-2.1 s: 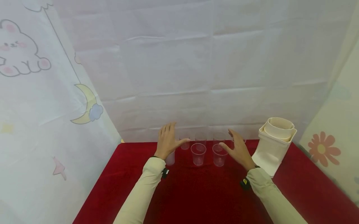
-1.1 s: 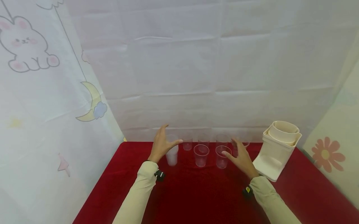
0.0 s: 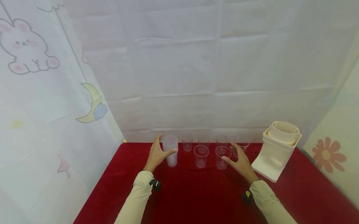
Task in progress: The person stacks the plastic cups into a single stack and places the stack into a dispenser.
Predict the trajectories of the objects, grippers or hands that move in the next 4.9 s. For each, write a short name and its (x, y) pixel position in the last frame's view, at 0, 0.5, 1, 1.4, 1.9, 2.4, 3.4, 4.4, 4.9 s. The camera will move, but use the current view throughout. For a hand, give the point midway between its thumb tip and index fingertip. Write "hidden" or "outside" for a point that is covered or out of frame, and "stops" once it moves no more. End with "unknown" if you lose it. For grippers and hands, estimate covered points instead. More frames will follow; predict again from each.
stack of translucent plastic cups: (171, 151) (171, 151) (170, 149) (170, 148) (174, 147) (176, 147) (178, 145) stops
clear plastic cup: (223, 157) (223, 157) (223, 157) (223, 157) (223, 157) (224, 156) (225, 150) (226, 146) (226, 145)
left hand: (173, 142) (173, 145) (172, 147) (174, 147) (177, 146) (178, 146) (182, 147) stops
right hand: (232, 151) (230, 153) (229, 154) (229, 153) (227, 153) (228, 153) (231, 146) (232, 144) (232, 143)

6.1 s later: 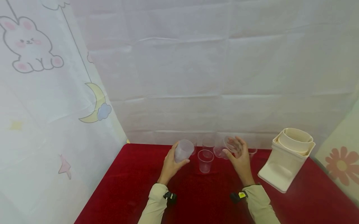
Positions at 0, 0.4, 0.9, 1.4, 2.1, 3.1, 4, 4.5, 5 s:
clear plastic cup: (228, 147) (227, 146) (227, 145) (223, 143) (220, 142) (212, 140) (205, 138) (202, 139) (198, 141)
right hand: (235, 144) (234, 143) (233, 143) (230, 142) (227, 140) (218, 138) (211, 137) (208, 137) (205, 138)

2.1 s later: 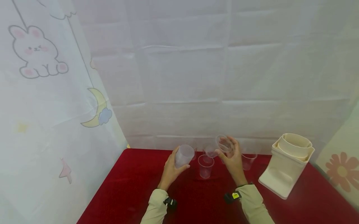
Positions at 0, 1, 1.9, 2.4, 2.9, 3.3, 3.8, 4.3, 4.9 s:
clear plastic cup: (220, 146) (212, 145) (205, 143) (202, 143) (198, 145) (196, 145) (194, 147) stops
right hand: (227, 145) (218, 143) (211, 141) (208, 141) (205, 142) (202, 142) (200, 144) (199, 146) (198, 148)

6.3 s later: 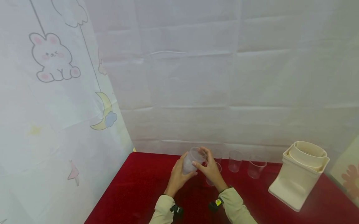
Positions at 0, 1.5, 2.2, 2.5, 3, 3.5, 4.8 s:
right hand: (201, 156) (203, 157) (209, 157) (211, 158) (214, 158) (217, 158) (220, 161)

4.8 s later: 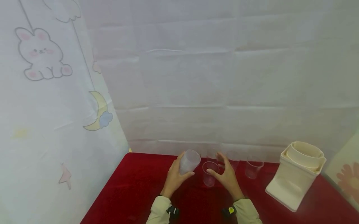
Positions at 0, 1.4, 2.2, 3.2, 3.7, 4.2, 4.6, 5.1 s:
clear plastic cup: (210, 174) (210, 173) (210, 173) (213, 169) (214, 167) (215, 165) (215, 164) (216, 162)
right hand: (217, 162) (214, 168) (213, 169) (217, 164) (219, 162) stops

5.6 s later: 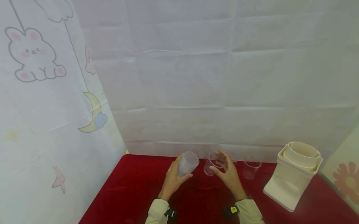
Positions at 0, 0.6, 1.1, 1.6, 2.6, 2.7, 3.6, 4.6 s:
clear plastic cup: (214, 163) (216, 161) (217, 160) (218, 158) (218, 156) (218, 155) (209, 154) (204, 156)
right hand: (220, 160) (221, 159) (222, 158) (224, 156) (223, 152) (223, 152) (215, 151) (209, 154)

